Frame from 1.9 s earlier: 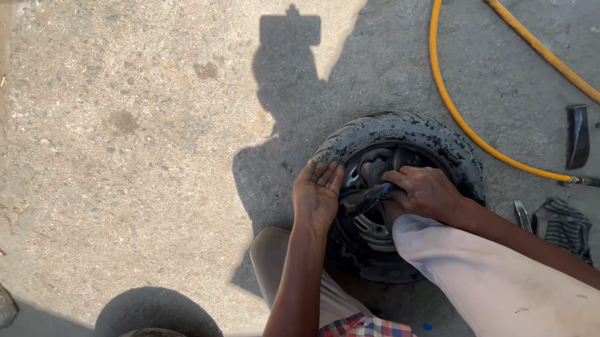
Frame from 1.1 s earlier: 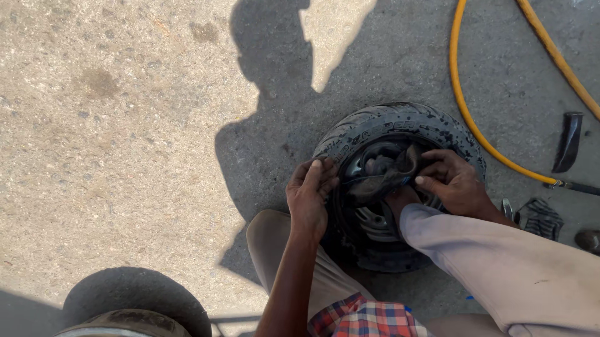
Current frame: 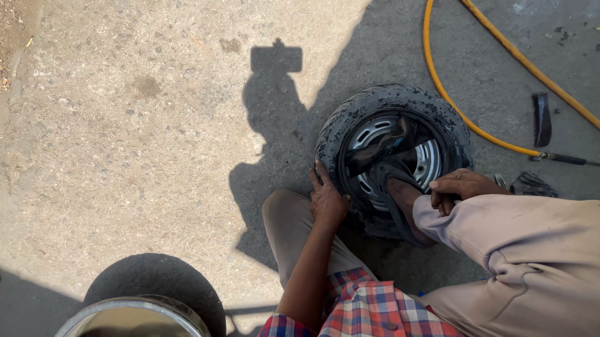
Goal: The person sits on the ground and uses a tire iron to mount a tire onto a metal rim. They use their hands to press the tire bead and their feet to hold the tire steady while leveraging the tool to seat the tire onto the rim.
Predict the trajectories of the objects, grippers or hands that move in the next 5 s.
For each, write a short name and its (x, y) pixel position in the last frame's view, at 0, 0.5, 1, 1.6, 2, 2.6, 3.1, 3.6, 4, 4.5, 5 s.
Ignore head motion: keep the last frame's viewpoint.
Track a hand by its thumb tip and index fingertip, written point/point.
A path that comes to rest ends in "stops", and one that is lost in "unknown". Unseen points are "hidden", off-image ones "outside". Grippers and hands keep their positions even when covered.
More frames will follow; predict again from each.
black tire on silver metal rim: (392, 162) (390, 172) (384, 181) (388, 184) (384, 168) (378, 174) (378, 173) (381, 174) (379, 175) (377, 175) (383, 177)
black rubber inner tube: (382, 147) (382, 165) (390, 170) (364, 161) (369, 159) (377, 157) (375, 143) (378, 157) (378, 154) hidden hidden
left hand: (347, 198)/(314, 161) (346, 149)/(346, 149) (340, 136)/(350, 146) (341, 143)/(352, 139) (343, 134)/(355, 134) (335, 138)/(346, 136) (340, 138)/(352, 149) (339, 142)/(348, 137) (343, 145)/(347, 138) (342, 148)/(344, 139) (346, 146)/(347, 139)
right hand: (425, 194)/(420, 197) (405, 193)/(405, 173) (401, 196)/(403, 167) (369, 170)/(375, 152) (362, 191)/(362, 164) (378, 183)/(387, 155) (381, 169)/(386, 141) (383, 174)/(386, 147) (378, 166)/(390, 138) (377, 164)/(387, 136) (378, 161)/(394, 151)

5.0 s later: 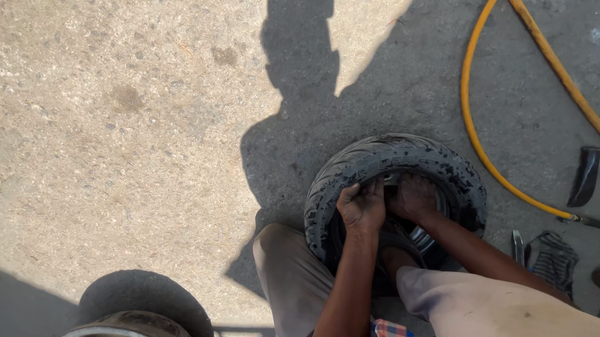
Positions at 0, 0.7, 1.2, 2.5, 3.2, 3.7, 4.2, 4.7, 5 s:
black tire on silver metal rim: (395, 214) (391, 225) (394, 220) (393, 188) (392, 182) (391, 194) (391, 193) (386, 183) (382, 183)
left hand: (356, 185)/(356, 175) (352, 198)/(352, 195) (358, 196)/(355, 193) (350, 213)/(305, 193) (344, 205)/(295, 185) (415, 211)/(402, 196) (425, 209)/(412, 203) (415, 207)/(413, 202) (412, 205)/(410, 198)
right hand: (388, 193)/(406, 180) (382, 200)/(394, 183) (382, 212)/(383, 187) (480, 223)/(472, 217) outside (447, 205)/(438, 200) (453, 229)/(445, 206) (456, 214)/(436, 209) (448, 209)/(449, 204)

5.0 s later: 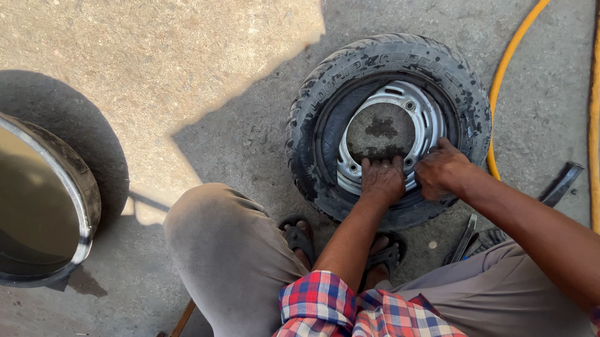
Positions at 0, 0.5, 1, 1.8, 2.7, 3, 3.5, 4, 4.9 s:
black tire on silver metal rim: (388, 132) (387, 129) (384, 129) (421, 127) (410, 120) (418, 114) (420, 114) (418, 125) (403, 139)
black rubber inner tube: (336, 119) (336, 119) (336, 119) (391, 84) (408, 64) (425, 54) (432, 61) (432, 61) (403, 87)
left hand: (397, 170)/(398, 164) (396, 167)/(397, 161) (394, 171)/(393, 163) (363, 121)/(319, 71) (353, 109)/(330, 32) (359, 102)/(334, 24) (366, 104)/(335, 25) (359, 113)/(328, 44) (394, 118)/(374, 101)
right hand: (434, 190)/(434, 187) (428, 188)/(427, 181) (428, 178)/(426, 159) (470, 137)/(545, 85) (537, 177)/(566, 156) outside/(598, 239) (596, 240)/(537, 247) (553, 167)/(502, 175) (451, 33)/(444, 58)

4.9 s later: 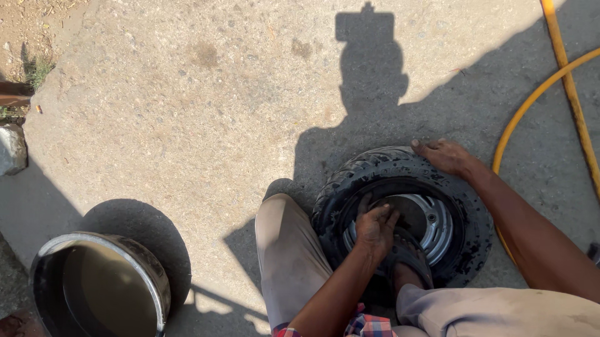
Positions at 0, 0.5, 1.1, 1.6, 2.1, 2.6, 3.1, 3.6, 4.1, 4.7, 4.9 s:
black tire on silver metal rim: (400, 221) (405, 221) (406, 221) (406, 225) (412, 225) (405, 224) (405, 224) (399, 229) (408, 230) stops
black rubber inner tube: (375, 191) (400, 183) (417, 178) hidden hidden hidden hidden hidden hidden hidden hidden
left hand: (386, 206)/(372, 192) (376, 186)/(383, 185) (375, 184)/(379, 179) (372, 185)/(378, 178) (382, 191)/(385, 183) (377, 186)/(381, 179) (370, 191)/(374, 184) (369, 192)/(374, 185) (375, 192)/(377, 187) (368, 192)/(374, 187) (367, 193)/(374, 187)
right hand: (417, 140)/(423, 153) (424, 146)/(431, 153) (441, 193)/(443, 149) (410, 231)/(428, 207) (415, 222)/(439, 202) (397, 202)/(427, 185) (406, 206)/(421, 193) (401, 207)/(415, 197) (392, 217)/(399, 189) (389, 215)/(394, 199) (385, 226)/(391, 194)

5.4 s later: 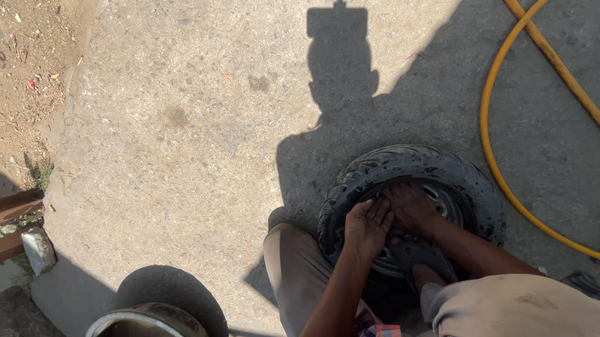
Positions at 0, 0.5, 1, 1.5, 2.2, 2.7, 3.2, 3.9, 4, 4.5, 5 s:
black tire on silver metal rim: (411, 225) (419, 225) (423, 227) (424, 222) (427, 220) (422, 219) (421, 216) (415, 209) (415, 209) (410, 212) (405, 208)
left hand: (368, 201)/(374, 196) (360, 229)/(324, 192) (360, 231)/(331, 193) (360, 230)/(330, 192) (363, 224)/(328, 188) (361, 231)/(327, 192) (367, 214)/(328, 178) (364, 202)/(323, 168) (365, 199)/(325, 166) (359, 204)/(317, 177) (360, 232)/(308, 211)
right hand: (387, 216)/(385, 190) (391, 212)/(386, 186) (386, 226)/(370, 197) (378, 216)/(369, 194) (366, 223)/(357, 207) (371, 225)/(364, 216) (443, 209)/(443, 191) (515, 329)/(500, 326) (531, 335)/(516, 332) outside (451, 203)/(480, 146)

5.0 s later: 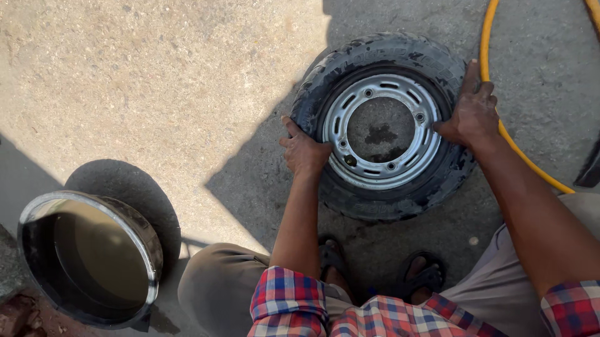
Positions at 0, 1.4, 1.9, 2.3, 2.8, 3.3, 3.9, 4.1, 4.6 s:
black tire on silver metal rim: (383, 127) (382, 140) (381, 134) (384, 125) (373, 129) (371, 124) (375, 126) (373, 127) (373, 119)
left hand: (331, 149)/(279, 120) (337, 115)/(294, 70) (326, 127)/(286, 83) (328, 128)/(286, 82) (313, 98)/(309, 52) (362, 171)/(361, 163) (368, 176)/(364, 164) (366, 176)/(362, 166) (364, 157)/(367, 145)
right hand: (434, 129)/(481, 62) (439, 148)/(478, 87) (446, 182)/(438, 131) (444, 204)/(421, 168) (393, 214)/(372, 175) (393, 217)/(380, 188) (384, 212)/(379, 187) (380, 213)/(377, 190) (376, 205)/(382, 183)

